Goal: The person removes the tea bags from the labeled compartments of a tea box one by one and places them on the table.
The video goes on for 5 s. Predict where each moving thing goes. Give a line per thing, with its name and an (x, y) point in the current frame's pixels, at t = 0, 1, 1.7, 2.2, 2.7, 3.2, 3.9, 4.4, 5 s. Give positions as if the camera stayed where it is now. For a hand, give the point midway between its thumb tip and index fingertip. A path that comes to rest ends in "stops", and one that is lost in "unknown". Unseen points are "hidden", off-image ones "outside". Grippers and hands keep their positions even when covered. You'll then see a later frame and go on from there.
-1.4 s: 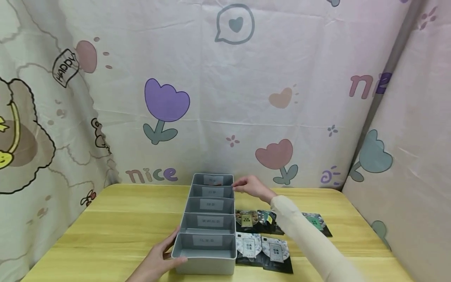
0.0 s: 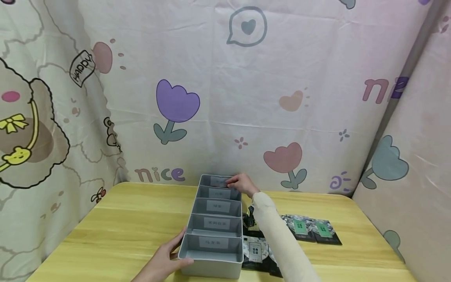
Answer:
red and black tea bag: hidden hidden (221, 184) (223, 183) (221, 184) (223, 182) (222, 178) (230, 187) (243, 215)
right hand: (222, 186) (223, 188) (224, 184) (226, 181) (224, 183) (226, 179) (226, 175) (235, 178) (246, 202)

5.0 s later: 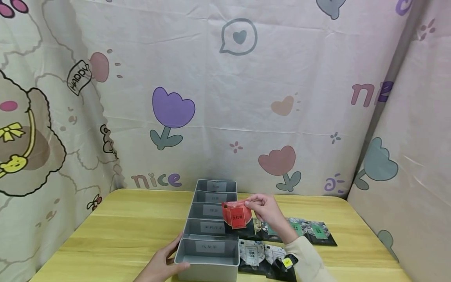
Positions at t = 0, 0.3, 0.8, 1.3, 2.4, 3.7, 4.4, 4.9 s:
red and black tea bag: (238, 218) (241, 227) (249, 232) (266, 237) (310, 254) stops
right hand: (241, 205) (243, 214) (251, 220) (269, 225) (311, 243) (311, 245) (305, 240) (278, 216)

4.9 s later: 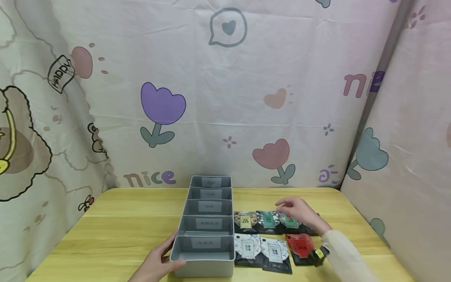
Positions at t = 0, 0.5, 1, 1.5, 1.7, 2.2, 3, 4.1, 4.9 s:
red and black tea bag: hidden hidden hidden hidden hidden hidden hidden (215, 182) (227, 193)
right hand: (273, 210) (245, 189) (217, 179) (213, 184) (213, 187) (213, 190) (213, 189) (214, 177) (229, 182)

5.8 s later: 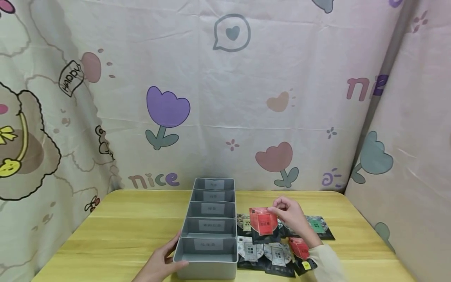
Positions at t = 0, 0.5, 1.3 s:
red and black tea bag: (264, 224) (298, 239) (336, 243)
right hand: (267, 210) (298, 224) (338, 231)

